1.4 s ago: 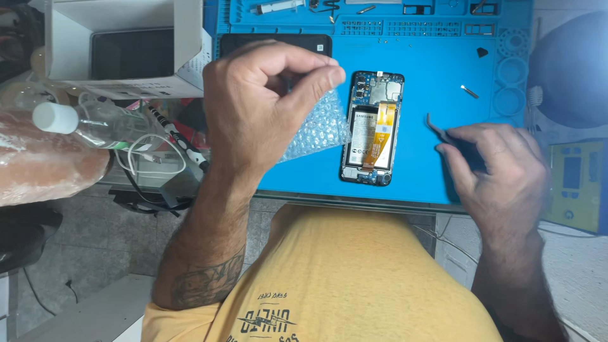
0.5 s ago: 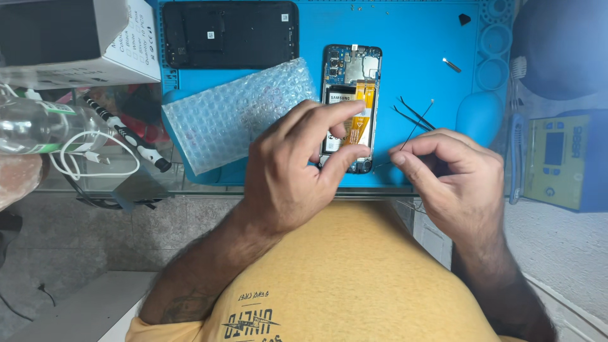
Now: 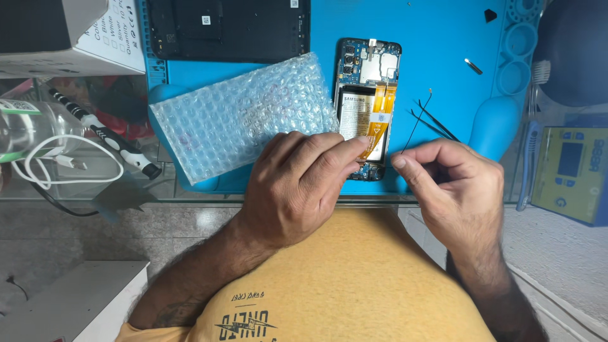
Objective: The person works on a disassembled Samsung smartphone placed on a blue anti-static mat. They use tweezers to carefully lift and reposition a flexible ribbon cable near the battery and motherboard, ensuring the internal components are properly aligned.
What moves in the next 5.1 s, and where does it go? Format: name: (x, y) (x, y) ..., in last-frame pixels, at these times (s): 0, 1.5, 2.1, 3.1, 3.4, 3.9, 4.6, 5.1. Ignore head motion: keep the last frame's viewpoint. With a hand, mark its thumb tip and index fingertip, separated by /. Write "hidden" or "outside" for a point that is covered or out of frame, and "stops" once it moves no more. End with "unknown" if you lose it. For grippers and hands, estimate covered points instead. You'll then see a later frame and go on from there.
thin black antenna cable: (415, 126) (406, 128) (400, 123) (410, 124) (415, 115) (410, 118) (409, 119) (441, 128)
left hand: (359, 158)/(361, 140) (361, 162)/(367, 159) (358, 163)/(370, 160) (369, 167)/(360, 163) (369, 171)/(356, 164) (367, 165)/(357, 165) (369, 165)/(358, 162) (377, 179)/(365, 165)
right hand: (396, 155)/(402, 158) (391, 156)/(398, 163) (387, 153)/(394, 162) (389, 154)/(397, 161) (392, 153)/(395, 158) (389, 153)/(396, 160) (388, 154)/(395, 161) (405, 161)/(415, 166)

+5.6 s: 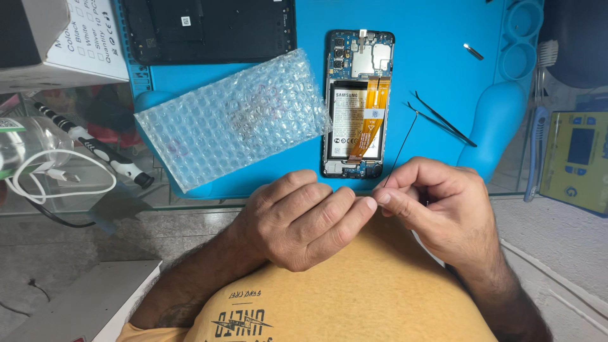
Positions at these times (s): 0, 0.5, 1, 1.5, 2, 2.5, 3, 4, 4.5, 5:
black curved tweezers: (444, 122) (435, 132) (414, 186) (407, 183) (405, 185) (406, 186) (443, 133) hidden hidden (435, 134)
thin black antenna cable: (402, 149) (337, 142) (326, 135) (328, 133) (329, 132) (329, 131) (338, 140) (339, 139) (339, 140) (348, 145)
left hand: (359, 211)/(369, 200) (343, 172)/(335, 171) (332, 168)/(332, 167) (326, 163)/(329, 158) (333, 163)/(330, 156) (332, 164)/(331, 160) (339, 183)/(339, 180) (338, 191)/(338, 188) (336, 198)/(340, 192) (335, 206)/(346, 197)
right hand: (378, 192)/(382, 196) (424, 127)/(434, 126) (407, 187)/(406, 177) (400, 179)/(399, 176) (393, 180)/(398, 177) (394, 183)/(397, 176) (426, 130)/(439, 119) (376, 133)/(369, 110) (380, 131)/(381, 110) (393, 134)/(395, 137)

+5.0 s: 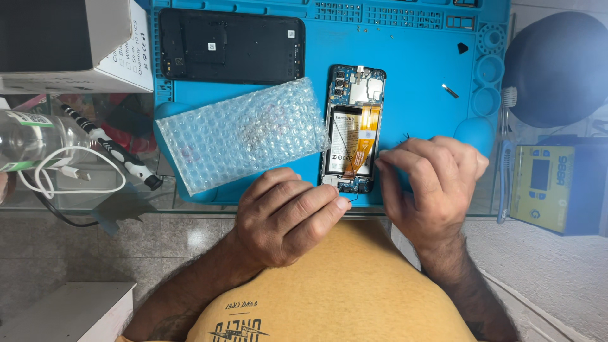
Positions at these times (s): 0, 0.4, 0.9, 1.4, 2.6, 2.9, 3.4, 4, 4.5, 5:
thin black antenna cable: (348, 157) (384, 183) (387, 191) (388, 188) (386, 145) (384, 146) (381, 147) stops
left hand: (334, 209)/(344, 202) (364, 228)/(352, 238) (369, 229)/(352, 242) (361, 222)/(351, 230) (360, 194)/(349, 176) (358, 189)/(350, 175) (360, 189)/(353, 171) (364, 188)/(352, 173) (358, 189)/(344, 181) (358, 189)/(345, 184)
right hand: (385, 154)/(387, 156) (394, 193)/(376, 178) (382, 188)/(383, 190) (403, 159)/(394, 163) (383, 141)/(392, 143) (381, 140)/(390, 144) (380, 141)/(389, 143) (379, 141)/(387, 143) stops

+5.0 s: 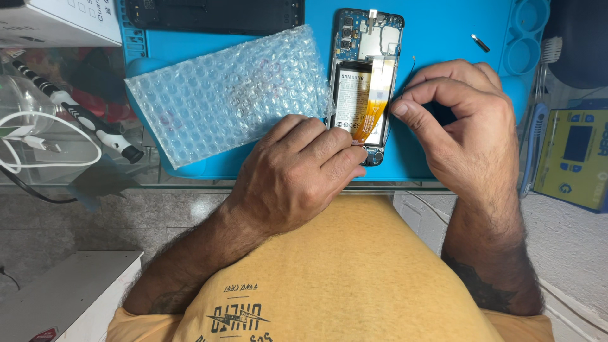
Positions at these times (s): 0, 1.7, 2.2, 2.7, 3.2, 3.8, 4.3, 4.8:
left hand: (370, 161)/(356, 155) (364, 166)/(360, 150) (361, 168)/(358, 151) (362, 164)/(359, 155) (363, 167)/(356, 156) (365, 171)/(360, 153) (368, 173)/(368, 145) (368, 166)/(369, 151)
right hand: (392, 100)/(400, 104) (398, 83)/(409, 91) (394, 98)/(402, 99) (395, 95)/(403, 101) (395, 95)/(399, 101) (394, 99)/(400, 103) (400, 95)/(398, 101) (398, 95)/(397, 101)

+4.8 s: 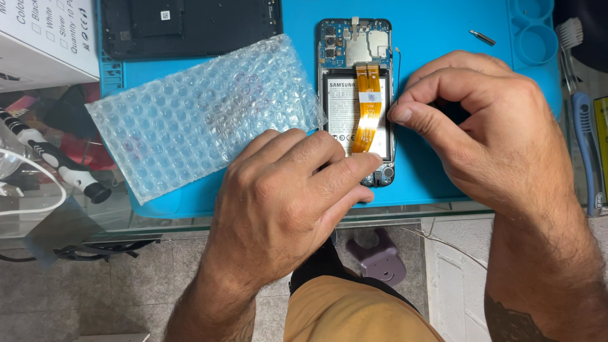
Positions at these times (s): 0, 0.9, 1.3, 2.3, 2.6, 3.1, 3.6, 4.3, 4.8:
thin black antenna cable: (391, 109) (393, 112) (392, 114) (401, 119) stops
left hand: (375, 188)/(372, 165) (375, 180)/(370, 177) (374, 188)/(372, 171) (377, 188)/(360, 173) (376, 193)/(366, 168) (374, 194)/(365, 173) (373, 194)/(364, 171) (377, 193)/(365, 171) (375, 192)/(372, 167)
right hand: (398, 103)/(398, 112) (407, 100)/(412, 90) (412, 145)/(420, 145) (413, 140)/(392, 154) (413, 138)/(390, 154) (407, 139)/(389, 152) (408, 140)/(387, 155) stops

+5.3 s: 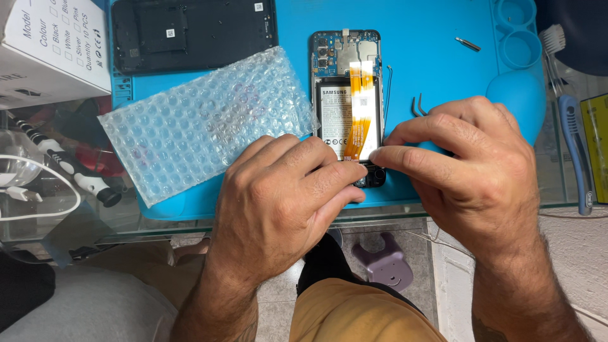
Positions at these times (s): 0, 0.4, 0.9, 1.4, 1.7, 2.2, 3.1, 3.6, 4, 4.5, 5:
thin black antenna cable: (386, 118) (386, 117) (386, 116) (388, 116) (387, 117) (393, 120) (394, 115) (400, 104) stops
left hand: (366, 190)/(360, 169) (366, 191)/(361, 167) (367, 193)/(363, 168) (367, 190)/(364, 170) (368, 193)/(366, 175) (341, 192)/(352, 157) (354, 178)/(353, 144) (375, 155)/(361, 154) (359, 186)/(363, 142) (363, 174)/(370, 150) (366, 169)/(370, 155)
right hand: (396, 143)/(377, 155) (398, 143)/(377, 154) (397, 140)/(377, 152) (394, 143)/(378, 152) (394, 145)/(378, 152) (405, 141)/(389, 152) (405, 132)/(389, 141) (412, 124)/(396, 134) (407, 129)/(392, 133) (411, 130)/(392, 136) (410, 134)/(393, 136)

